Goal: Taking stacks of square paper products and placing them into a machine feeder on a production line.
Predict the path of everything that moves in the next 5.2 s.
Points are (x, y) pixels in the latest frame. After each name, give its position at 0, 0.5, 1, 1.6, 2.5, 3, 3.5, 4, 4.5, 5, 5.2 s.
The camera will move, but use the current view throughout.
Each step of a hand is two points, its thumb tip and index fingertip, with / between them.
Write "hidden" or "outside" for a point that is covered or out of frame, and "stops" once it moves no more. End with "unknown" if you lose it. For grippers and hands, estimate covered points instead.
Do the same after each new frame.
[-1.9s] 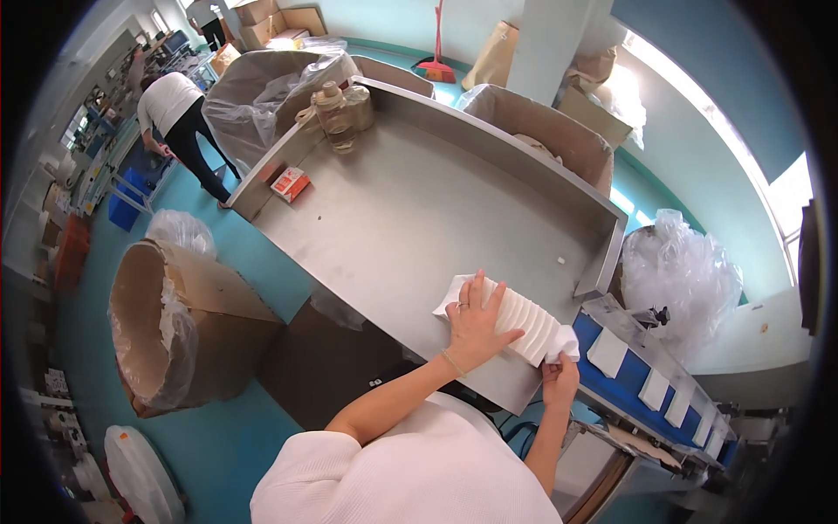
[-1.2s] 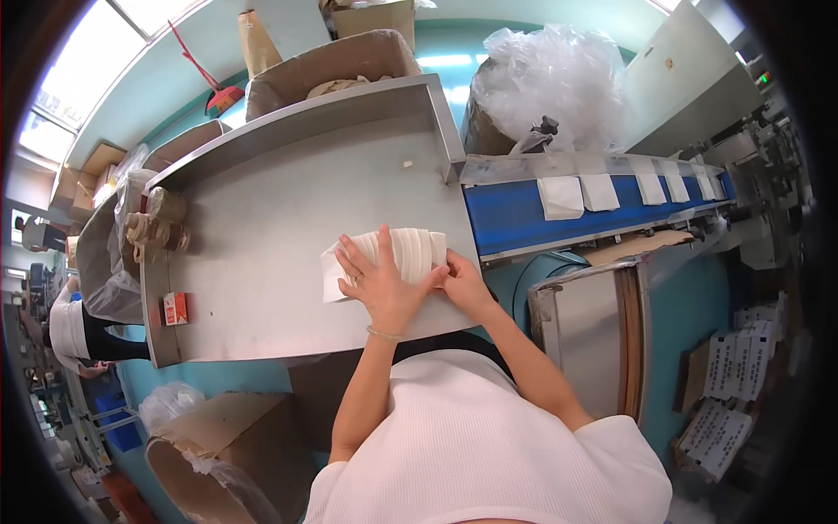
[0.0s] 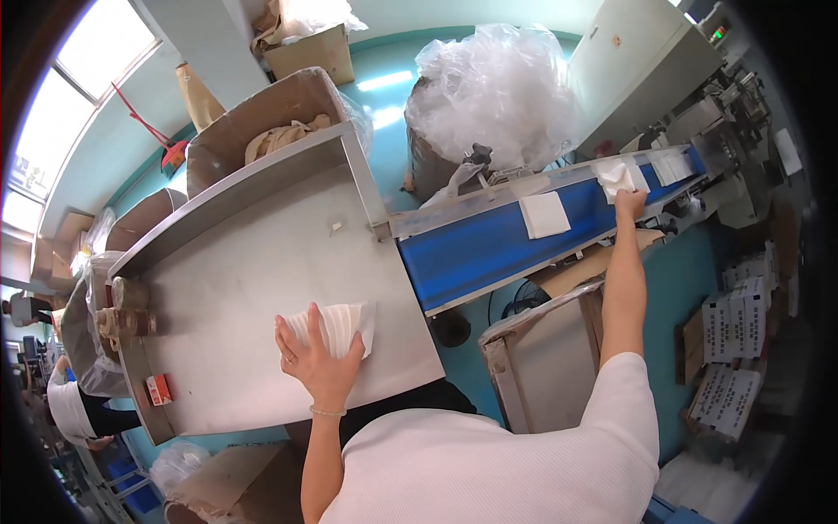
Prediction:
short row of white napkins: (327, 330) (329, 338) (316, 344) (297, 325) (281, 331) (303, 333) (321, 331) (330, 328) (331, 327) (336, 323) (348, 321)
bunch of white napkins: (615, 178) (634, 180) (666, 147) (367, 313) (371, 323) hidden hidden hidden hidden hidden hidden
small white napkin stack: hidden hidden hidden hidden hidden (350, 305) (522, 262) stops
small white napkin stack: hidden hidden hidden hidden hidden hidden (360, 340) (558, 220) stops
small white napkin stack: hidden hidden hidden hidden hidden hidden hidden (351, 342) (480, 259) stops
small white napkin stack: hidden hidden hidden hidden hidden hidden hidden hidden (340, 353) (401, 298) (401, 298)
small white napkin stack: hidden hidden hidden hidden hidden hidden hidden hidden hidden (401, 296) (416, 260)
left hand: (351, 341)/(313, 309) (336, 357)/(297, 321) (321, 352)/(277, 325) (322, 332)/(282, 304) (311, 327)/(271, 304) (339, 327)/(295, 303) (364, 335)/(311, 305) (370, 334)/(322, 304) (369, 331)/(328, 304) (370, 332)/(336, 304) (378, 334)/(348, 304)
right hand: (623, 190)/(633, 190) (638, 178)/(644, 187) (670, 150)/(678, 153) (375, 315)/(384, 288) (369, 335)/(371, 314) (407, 267)/(426, 244) (389, 309)/(380, 311) (389, 316)/(386, 317) (394, 321)/(392, 317) (415, 294)/(411, 293) (380, 309)/(383, 307)

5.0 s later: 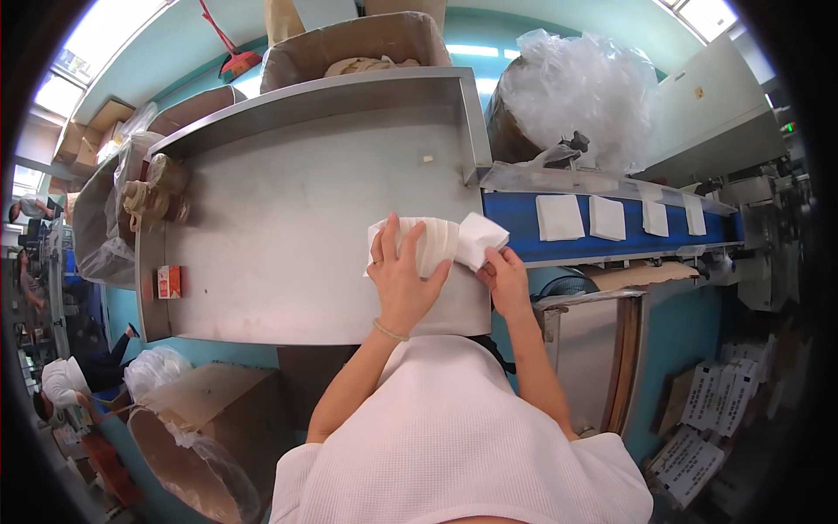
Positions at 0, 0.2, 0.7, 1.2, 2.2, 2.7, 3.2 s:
short row of white napkins: (412, 245) (422, 248) (428, 247) (442, 247) (445, 251) (446, 252) (451, 256)
small white napkin stack: (481, 241) (507, 212) (507, 212) (507, 212) hidden hidden hidden
left hand: (442, 265)/(421, 225) (448, 270)/(433, 229) (438, 258)/(385, 223) (458, 272)/(411, 230) (460, 269)/(426, 232) (456, 267)/(428, 233) (457, 269)/(434, 235)
right hand: (491, 244)/(484, 244) (459, 246)/(456, 246) (455, 250)/(456, 247) (459, 245)/(455, 245) (464, 253)/(461, 248) (463, 256)/(456, 258) (464, 246)/(454, 247)

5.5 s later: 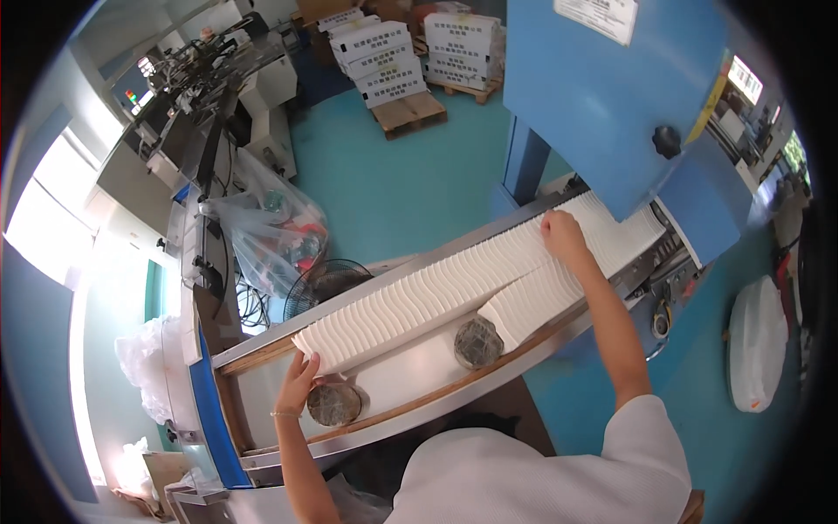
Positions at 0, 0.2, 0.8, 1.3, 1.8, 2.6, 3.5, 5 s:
long row of white napkins: (422, 299) (392, 316) (333, 340) (259, 511) outside outside outside outside
small white napkin stack: hidden hidden hidden hidden hidden (240, 478) (186, 425) hidden
left hand: (316, 355)/(316, 345) (296, 360)/(300, 353) (279, 378)/(274, 370) outside outside outside unknown
right hand: (543, 232)/(544, 223) (490, 242)/(486, 235) (416, 305)/(420, 280) (256, 480)/(238, 442) (242, 496)/(253, 490) (243, 479)/(250, 476) (260, 496)/(265, 495) (260, 499)/(270, 500)

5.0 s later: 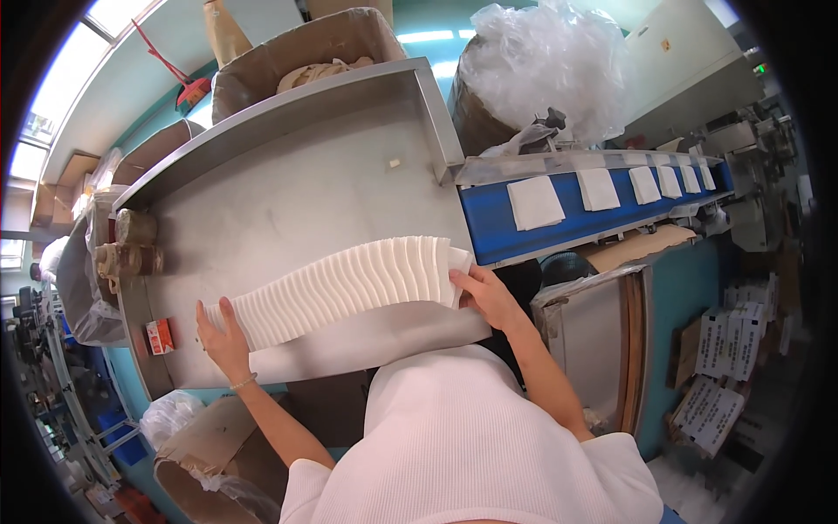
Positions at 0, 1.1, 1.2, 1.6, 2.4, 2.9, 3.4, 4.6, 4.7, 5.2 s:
long row of white napkins: (338, 284) (349, 279) (349, 279) (355, 276) (355, 273) (352, 272) (348, 276) stops
small white napkin stack: hidden hidden hidden hidden (498, 219) (511, 205) hidden hidden hidden hidden
right hand: (456, 265)/(445, 267) (469, 254)/(457, 264) (463, 248)/(454, 257) (479, 239)/(470, 240) (499, 230)/(491, 229) (462, 234)/(452, 235) (449, 245)/(447, 246) (453, 255)/(441, 258) (457, 263)/(449, 263) (454, 262)/(444, 256)

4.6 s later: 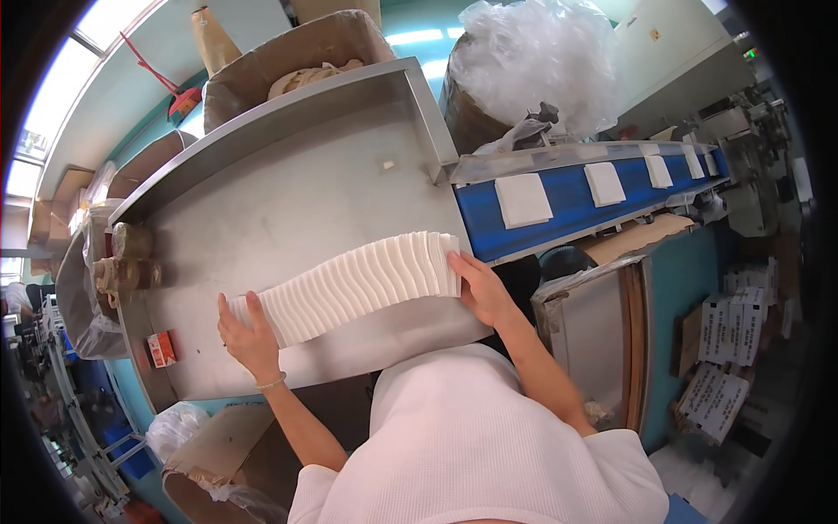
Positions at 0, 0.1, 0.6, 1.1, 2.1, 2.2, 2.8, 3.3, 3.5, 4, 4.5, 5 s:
long row of white napkins: (346, 286) (347, 285) (350, 285) (348, 289) (350, 292) (347, 292) (360, 289) (355, 289) (365, 287) (369, 287) stops
small white napkin stack: hidden hidden hidden hidden hidden hidden hidden (459, 255) (487, 205) stops
small white napkin stack: hidden hidden hidden hidden hidden hidden hidden hidden hidden (469, 235) (544, 191) (544, 191)
right hand: (450, 257)/(439, 259) (455, 264)/(447, 264) (452, 264)/(442, 258) (442, 264)/(430, 265) (440, 256)/(432, 259) (430, 262)/(422, 264) (473, 240)/(461, 243) (462, 261)/(452, 258) (447, 258)/(441, 256) (469, 251)/(460, 247) (454, 273)/(439, 271) (443, 259)/(431, 258)

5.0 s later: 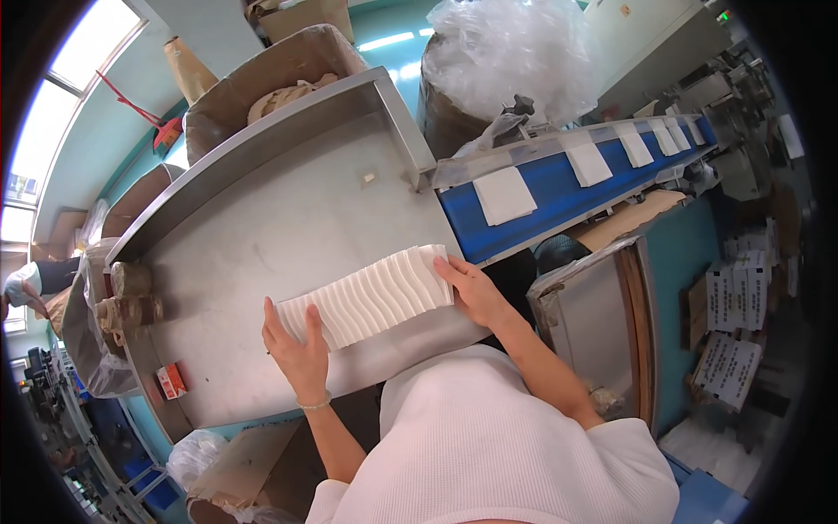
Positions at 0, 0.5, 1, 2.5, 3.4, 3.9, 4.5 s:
long row of white napkins: (367, 297) (369, 298) (381, 294) (375, 291) (381, 284) stops
left hand: (313, 310)/(268, 300) (320, 310)/(276, 297) (327, 310)/(284, 297) (327, 305)/(283, 292) (350, 303)/(300, 285) (344, 302)/(294, 288) (362, 302)/(301, 285)
right hand: (435, 266)/(423, 266) (432, 267)/(427, 264) (450, 258)/(440, 255) (458, 267)/(448, 269) (438, 256)/(431, 259) (444, 258)/(431, 265) (445, 258)/(431, 262)

